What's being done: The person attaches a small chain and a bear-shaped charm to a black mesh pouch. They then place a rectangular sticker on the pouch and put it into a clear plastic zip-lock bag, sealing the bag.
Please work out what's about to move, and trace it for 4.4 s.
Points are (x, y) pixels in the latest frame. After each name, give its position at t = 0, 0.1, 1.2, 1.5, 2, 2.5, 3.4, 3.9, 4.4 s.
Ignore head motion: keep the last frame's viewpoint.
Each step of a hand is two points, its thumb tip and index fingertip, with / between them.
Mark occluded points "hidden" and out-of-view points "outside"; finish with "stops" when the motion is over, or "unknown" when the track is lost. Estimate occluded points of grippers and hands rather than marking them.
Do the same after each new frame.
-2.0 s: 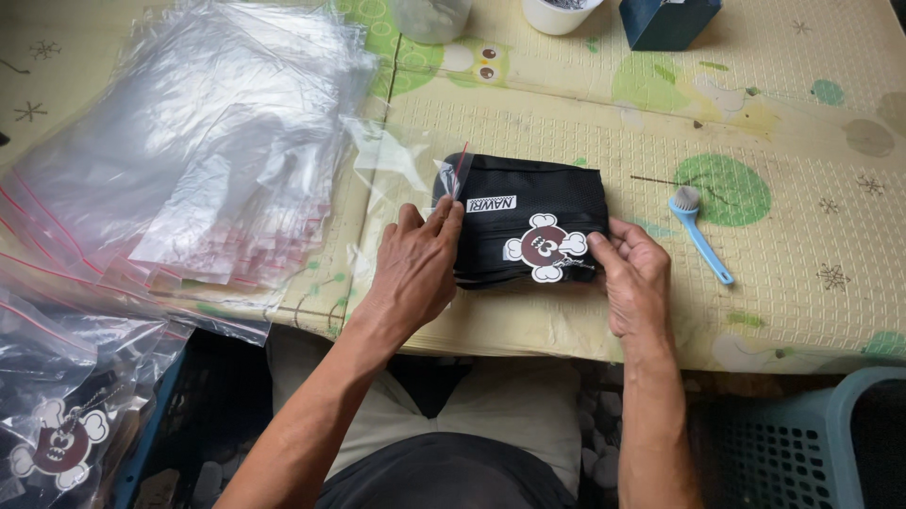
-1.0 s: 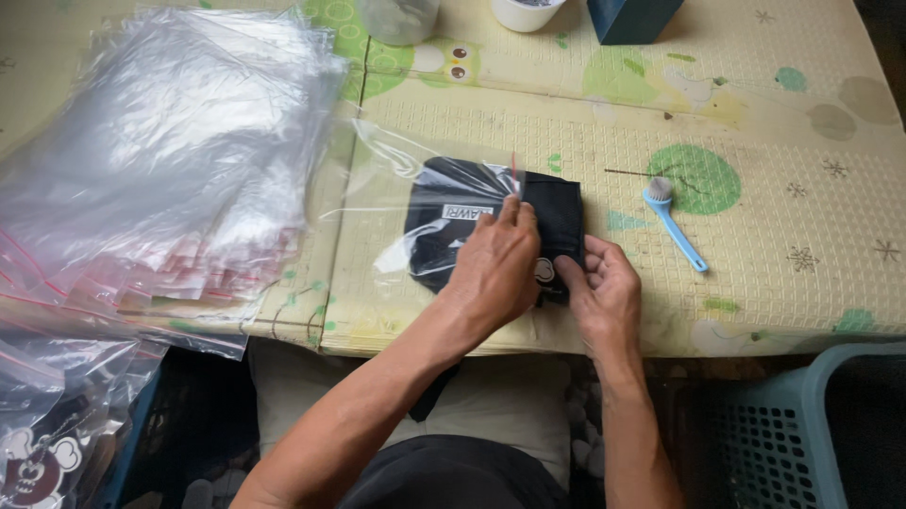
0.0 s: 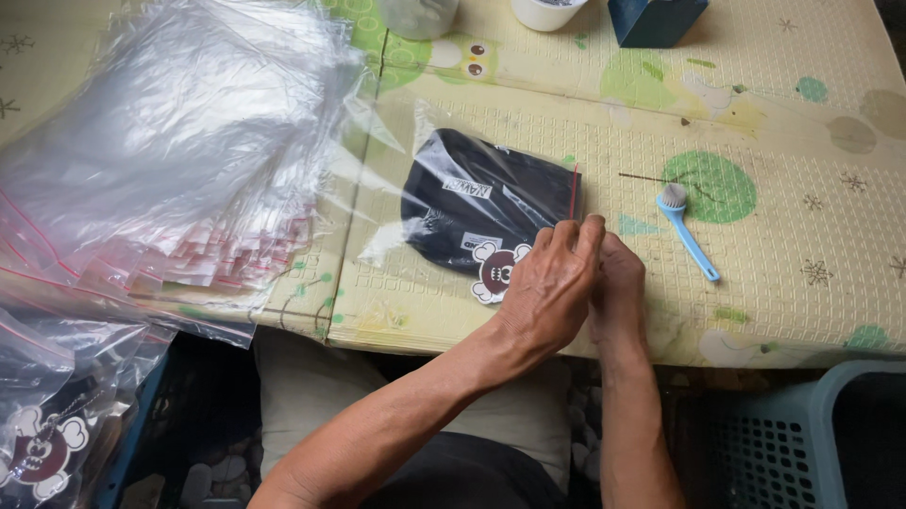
black pouch with bear charm: (488, 209) (476, 206) (431, 196) (448, 205) (428, 194) stops
left hand: (566, 284)/(591, 226) (565, 282)/(591, 224) (369, 234)/(343, 217) (371, 235)/(350, 243) (366, 251)/(332, 211) (519, 260)/(519, 203) (571, 139)/(576, 96) (580, 140)/(570, 109) (577, 139)/(571, 113)
right hand: (582, 250)/(578, 257) (577, 253)/(570, 262) (574, 192)/(561, 194) (555, 203)/(554, 204) (514, 221)/(525, 216) (604, 156)/(621, 156) (585, 139)/(600, 132) (591, 132)/(603, 127) (588, 137)/(600, 135)

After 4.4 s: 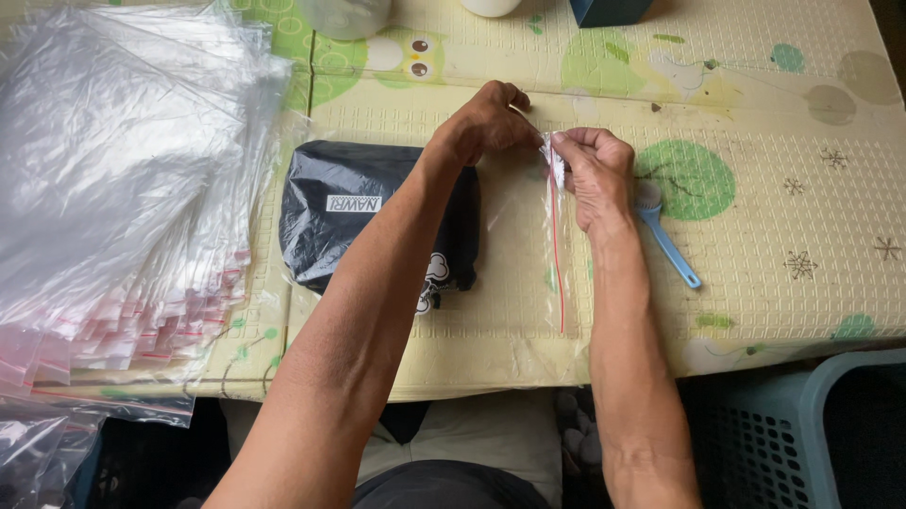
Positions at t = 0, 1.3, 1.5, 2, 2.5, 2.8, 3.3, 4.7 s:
left hand: (540, 144)/(533, 111) (546, 141)/(545, 128) (543, 139)/(548, 132) (546, 138)/(543, 122) (552, 144)/(541, 123) (547, 150)/(544, 131) (553, 146)/(548, 132) (523, 146)/(548, 146)
right hand: (552, 138)/(565, 136) (559, 155)/(567, 142) (555, 150)/(568, 141) (548, 153)/(562, 144) (548, 157)/(563, 153) (545, 154)/(567, 155) (548, 161)/(567, 158) (557, 246)/(552, 254)

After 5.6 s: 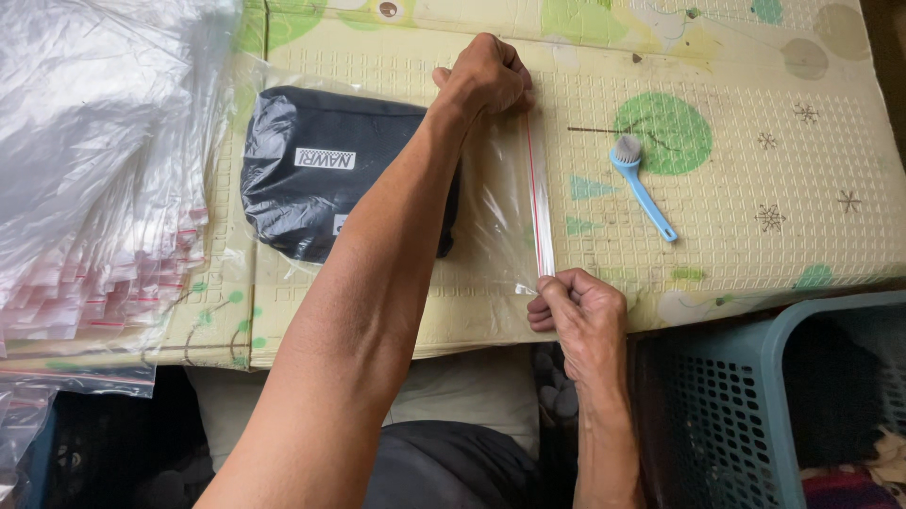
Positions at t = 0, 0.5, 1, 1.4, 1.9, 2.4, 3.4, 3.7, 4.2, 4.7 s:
left hand: (497, 87)/(524, 91) (543, 106)/(537, 95) (515, 93)/(536, 105) (543, 77)/(530, 98) (542, 85)/(525, 82) (545, 66)/(531, 79) (535, 86)/(539, 83) (534, 79)/(527, 88) (539, 86)/(538, 96) (537, 90)/(532, 99)
right hand: (545, 279)/(537, 293) (552, 283)/(541, 300) (549, 277)/(543, 300) (550, 278)/(543, 300) (556, 281)/(537, 297) (563, 80)/(560, 88) (540, 93)/(531, 105) (542, 94)/(531, 106) (542, 129)/(534, 142) (544, 239)/(539, 262)

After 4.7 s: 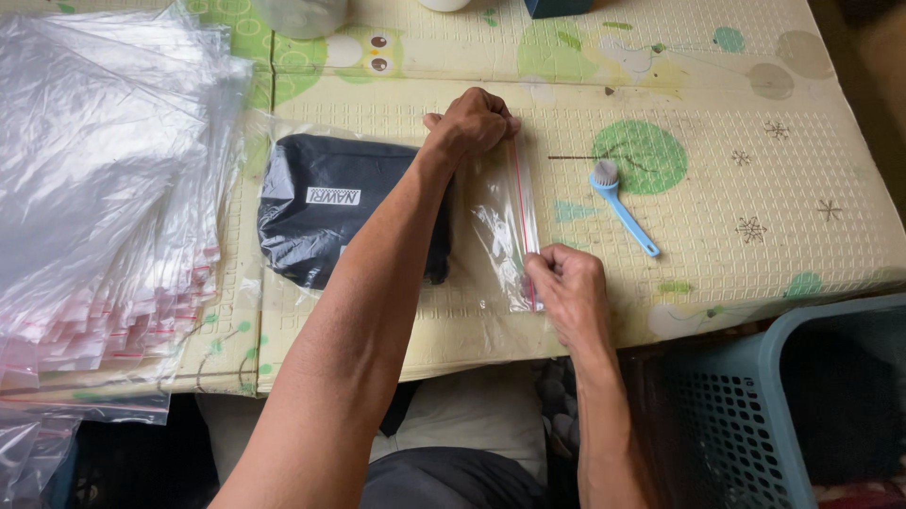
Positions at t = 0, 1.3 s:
left hand: (515, 127)/(510, 135) (387, 142)/(354, 118)
right hand: (528, 261)/(525, 283) (520, 190)/(538, 179)

